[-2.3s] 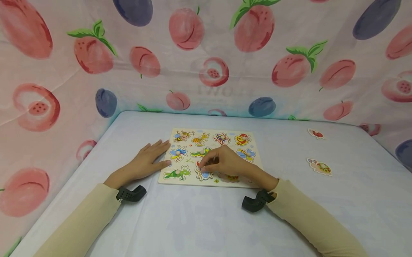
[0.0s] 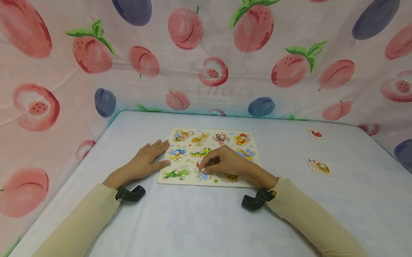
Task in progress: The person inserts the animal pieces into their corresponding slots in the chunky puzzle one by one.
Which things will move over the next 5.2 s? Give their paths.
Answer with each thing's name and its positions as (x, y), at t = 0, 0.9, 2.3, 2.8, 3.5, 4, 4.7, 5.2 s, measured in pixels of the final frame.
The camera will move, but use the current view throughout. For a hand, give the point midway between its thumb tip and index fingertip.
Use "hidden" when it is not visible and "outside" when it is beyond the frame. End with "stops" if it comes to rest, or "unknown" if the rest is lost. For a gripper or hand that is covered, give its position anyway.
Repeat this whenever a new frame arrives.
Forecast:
snail puzzle piece: (319, 167) (319, 167) (319, 167) (319, 167) (319, 167) (319, 167) (316, 166) (309, 163)
right hand: (203, 170) (228, 152) (309, 155) (320, 161) (321, 166) (320, 166) (318, 165) (311, 161)

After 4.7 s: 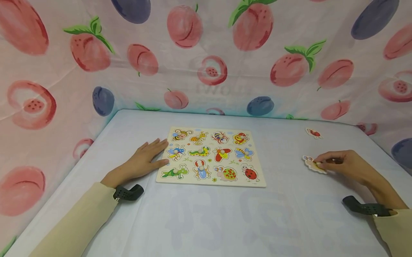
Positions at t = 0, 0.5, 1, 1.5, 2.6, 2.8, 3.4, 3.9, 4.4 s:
snail puzzle piece: (315, 165) (308, 162) (298, 157) (285, 155) (254, 160) (250, 160) (237, 167) (228, 170) (225, 171)
right hand: (316, 164) (310, 161) (300, 156) (287, 154) (257, 160) (253, 161) (240, 166) (231, 169) (227, 170)

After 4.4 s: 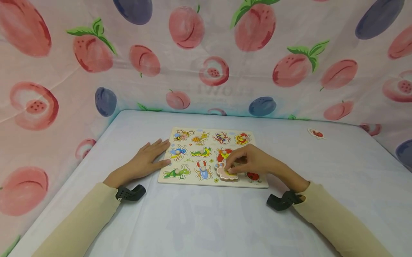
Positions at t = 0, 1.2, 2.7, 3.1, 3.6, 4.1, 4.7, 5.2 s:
right hand: (229, 171) (230, 174) (231, 173) (241, 158) (270, 136) (287, 131) (308, 124) (315, 129)

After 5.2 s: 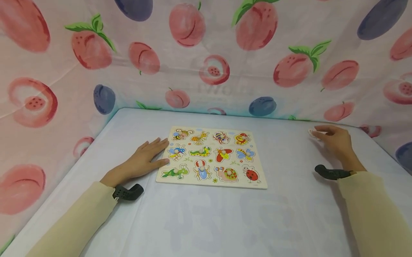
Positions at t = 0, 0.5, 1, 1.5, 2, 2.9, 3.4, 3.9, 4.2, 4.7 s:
red ladybug puzzle piece: (314, 133) (313, 134) (310, 135) (307, 135) (305, 136) (304, 136) (301, 134) (294, 135) (287, 137) (277, 143)
right hand: (315, 130) (315, 132) (311, 133) (309, 133) (306, 133) (305, 132) (301, 131) (293, 132) (287, 134) (277, 140)

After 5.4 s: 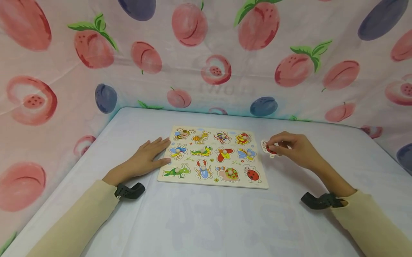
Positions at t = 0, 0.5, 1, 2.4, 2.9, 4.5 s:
red ladybug puzzle piece: (270, 148) (260, 157) (256, 164) (253, 172) (253, 173) hidden
right hand: (269, 147) (260, 155) (256, 161) (252, 170) (251, 171) unknown

